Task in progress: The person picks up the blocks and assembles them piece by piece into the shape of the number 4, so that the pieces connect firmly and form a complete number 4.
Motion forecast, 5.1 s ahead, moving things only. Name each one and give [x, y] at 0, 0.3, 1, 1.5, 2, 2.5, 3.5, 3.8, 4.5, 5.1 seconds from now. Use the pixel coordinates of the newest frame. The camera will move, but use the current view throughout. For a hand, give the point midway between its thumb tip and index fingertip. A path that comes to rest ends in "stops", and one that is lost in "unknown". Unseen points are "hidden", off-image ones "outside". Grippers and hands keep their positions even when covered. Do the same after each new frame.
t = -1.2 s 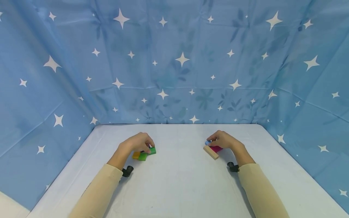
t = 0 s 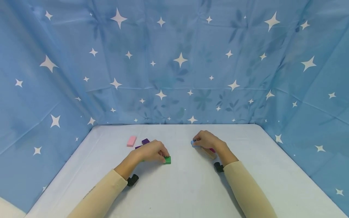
dark green square block: [167, 160] [169, 162] [171, 165] [173, 166] [174, 167] stops
light blue square block: [194, 143] [188, 148] [185, 151] [185, 153] [181, 157] [179, 158] [178, 161] stops
left hand: [169, 160] [170, 162] [172, 166] [173, 167] [176, 168] [177, 169] [177, 169] [177, 170] [177, 170] [174, 164]
right hand: [195, 143] [191, 148] [189, 152] [189, 154] [186, 157] [184, 159] [182, 162] stops

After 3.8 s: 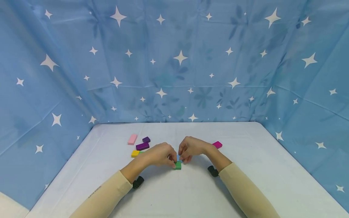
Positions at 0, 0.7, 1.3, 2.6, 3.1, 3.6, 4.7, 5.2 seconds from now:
left hand: [178, 167] [178, 167] [175, 161] [168, 153] [162, 152] [145, 153] stops

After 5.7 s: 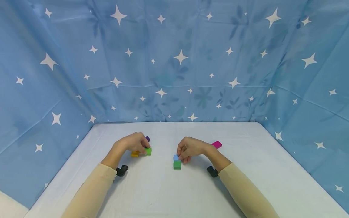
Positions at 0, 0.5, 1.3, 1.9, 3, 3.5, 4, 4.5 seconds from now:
lime green square block: [148, 151] [153, 151] [163, 150] [168, 150] [173, 151] [174, 152] stops
left hand: [151, 152] [156, 151] [166, 150] [169, 150] [173, 151] [175, 152] stops

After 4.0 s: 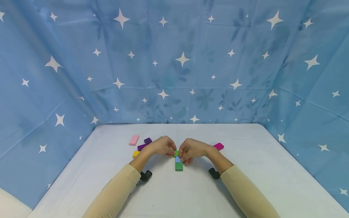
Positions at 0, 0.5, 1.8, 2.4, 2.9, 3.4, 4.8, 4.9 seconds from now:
right hand: [184, 161] [184, 161] [184, 162] [183, 161] [187, 156] [193, 146] [208, 147] [208, 148]

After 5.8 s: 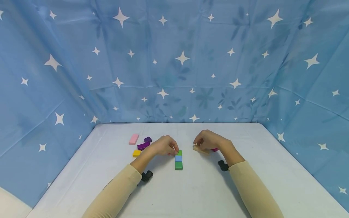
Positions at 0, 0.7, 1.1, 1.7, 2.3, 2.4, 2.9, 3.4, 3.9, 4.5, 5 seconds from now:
long natural wood block: [201, 150] [199, 150] [197, 149] [193, 148] [189, 147] [188, 147] [185, 147] stops
right hand: [200, 148] [201, 150] [198, 149] [195, 148] [191, 148] [190, 148] [188, 148] [187, 149] stops

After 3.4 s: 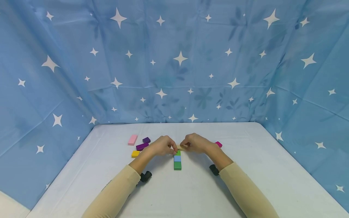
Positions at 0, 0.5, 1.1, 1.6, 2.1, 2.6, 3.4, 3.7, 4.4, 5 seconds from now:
left hand: [179, 154] [179, 154] [178, 154] [178, 154] [178, 154] [178, 149] [164, 133] [161, 133] [155, 137] [149, 144]

